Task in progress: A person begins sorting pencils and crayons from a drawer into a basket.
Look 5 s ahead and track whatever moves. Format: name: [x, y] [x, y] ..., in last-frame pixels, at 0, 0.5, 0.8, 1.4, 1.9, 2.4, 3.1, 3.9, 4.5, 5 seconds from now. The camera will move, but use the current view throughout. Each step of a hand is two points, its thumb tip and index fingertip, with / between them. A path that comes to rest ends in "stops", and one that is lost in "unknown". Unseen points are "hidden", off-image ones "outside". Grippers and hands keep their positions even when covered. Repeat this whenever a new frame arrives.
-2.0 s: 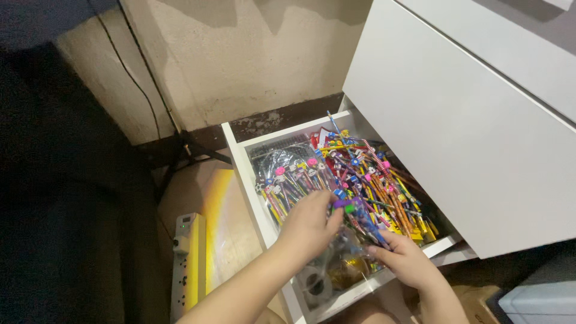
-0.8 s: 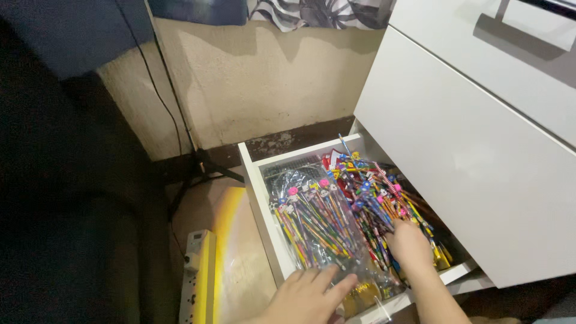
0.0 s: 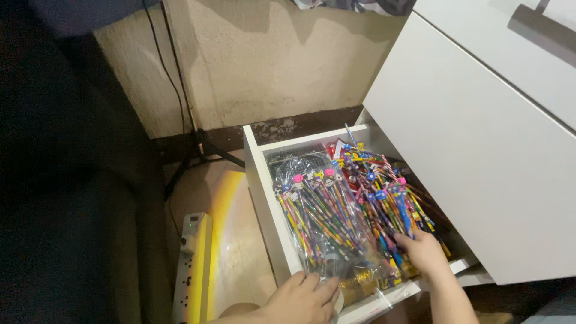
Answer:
bunch of mostly blue pencils with eraser toppers: [402, 216] [438, 238] [447, 225] [456, 218] [393, 186] [446, 223] [441, 231] [447, 218] [360, 199] [373, 191]
right hand: [397, 240]/[403, 253] [429, 261]/[424, 258] [430, 258]/[422, 238] [432, 239]/[437, 235] [400, 212]/[404, 209] [426, 236]/[422, 224] [429, 252]/[424, 242] [423, 228]/[430, 235] [348, 216]/[363, 226] [379, 215]/[383, 203]

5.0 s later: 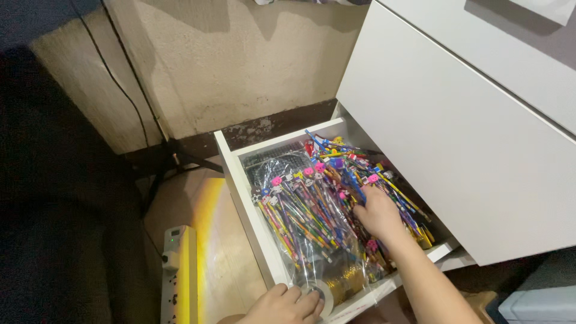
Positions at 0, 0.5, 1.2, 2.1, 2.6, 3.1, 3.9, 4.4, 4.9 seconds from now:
bunch of mostly blue pencils with eraser toppers: [351, 187] [338, 161] [410, 222] [372, 290] [355, 319] [340, 245] [309, 224] hidden hidden
clear plastic bag of pencils: [303, 221] [303, 221] [303, 221] [305, 227] [303, 230] [312, 235] stops
right hand: [359, 211]/[363, 198] [353, 180]/[350, 172] [388, 238]/[383, 222] unknown

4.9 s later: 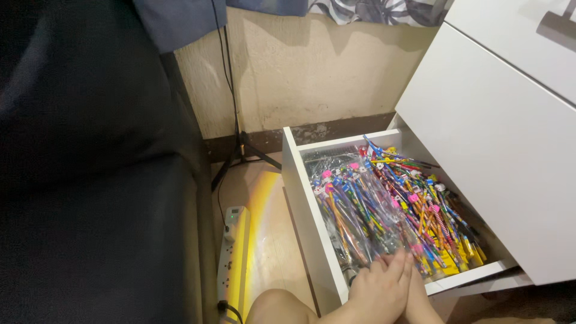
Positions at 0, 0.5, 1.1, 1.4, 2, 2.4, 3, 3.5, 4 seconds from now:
left hand: [405, 275]/[416, 253] [399, 279]/[410, 255] [398, 278]/[407, 256] [396, 284]/[407, 263] [392, 280]/[401, 259] [390, 280]/[402, 257] [391, 280]/[402, 260] [390, 282]/[400, 260] [391, 287]/[399, 264]
right hand: [379, 271]/[380, 264] [389, 307]/[384, 300] [376, 233]/[376, 229] [363, 241]/[370, 221] [352, 243]/[356, 241] [353, 232]/[356, 235] [380, 268]/[374, 254] [378, 257]/[379, 257] [362, 271]/[363, 265]

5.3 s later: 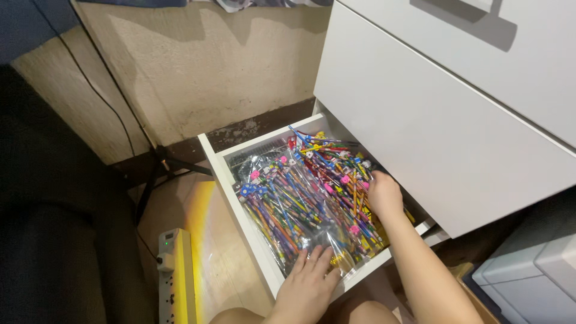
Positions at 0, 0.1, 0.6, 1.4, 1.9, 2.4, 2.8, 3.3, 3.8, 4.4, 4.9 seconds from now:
bunch of pencils with flower and animal toppers: hidden hidden hidden [289, 232] [294, 249] [298, 243] [312, 249] [303, 257] [299, 248] [302, 256] [319, 255]
striped pencil with pink topper: hidden hidden hidden [303, 212] [341, 234] [341, 237] [380, 200] [364, 192] hidden hidden hidden
blue pencil with flower topper: hidden hidden hidden hidden [305, 269] [303, 267] [320, 261] [331, 268] [341, 225] [385, 238] [344, 244]
left hand: [329, 287]/[335, 279] [329, 289]/[336, 277] [328, 287]/[334, 278] [319, 249]/[305, 230] [308, 247]/[316, 252] [315, 249]/[302, 240] [334, 256]/[329, 248] [321, 248]/[313, 239] [318, 250]/[318, 220] [318, 247]/[329, 230] [327, 252]/[333, 261]
right hand: [374, 188]/[375, 183] [368, 190]/[379, 181] [378, 205]/[381, 203] [323, 287]/[322, 263] [338, 258]/[349, 225] [386, 262]/[381, 254] [419, 245]/[418, 232] [386, 224]/[386, 207] [343, 255]/[344, 237] [373, 256]/[379, 253] [338, 270]/[334, 253]

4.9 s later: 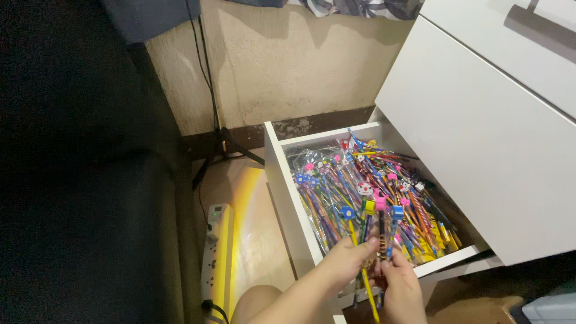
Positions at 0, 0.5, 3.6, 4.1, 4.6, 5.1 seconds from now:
bunch of pencils with flower and animal toppers: [367, 248] [373, 253] [343, 189] hidden hidden hidden
left hand: [378, 244]/[382, 254] [377, 240]/[382, 256] [400, 252]/[398, 243] [395, 258]/[394, 249] [378, 262]/[376, 229] [374, 268]/[366, 245]
right hand: [383, 265]/[380, 250] [376, 268]/[368, 253] [314, 286]/[321, 272] [370, 235]/[355, 206] [390, 310]/[375, 305] [421, 207]/[420, 208]

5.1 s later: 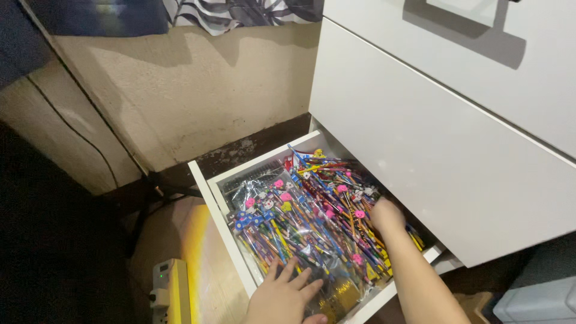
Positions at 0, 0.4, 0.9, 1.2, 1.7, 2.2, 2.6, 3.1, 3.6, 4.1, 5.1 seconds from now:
small bunch of pencils with white toppers: hidden [375, 208] [373, 195] [365, 206] [365, 215] [363, 198] [385, 186] [366, 200] [328, 181] [325, 175] [335, 182]
left hand: outside/[323, 287] outside/[319, 287] outside/[318, 286] outside/[316, 288] outside/[314, 289] outside/[314, 289] outside/[313, 290] outside/[313, 290] outside/[313, 289] [309, 306]/[312, 292] [310, 313]/[311, 296]
right hand: [378, 216]/[378, 215] [371, 210]/[374, 205] [369, 197]/[369, 192] [359, 215]/[366, 211] [359, 222]/[372, 223] [360, 206]/[364, 201] [374, 196]/[374, 203] [363, 215]/[367, 212] [326, 193]/[327, 183] [329, 186]/[327, 171] [332, 195]/[336, 196]

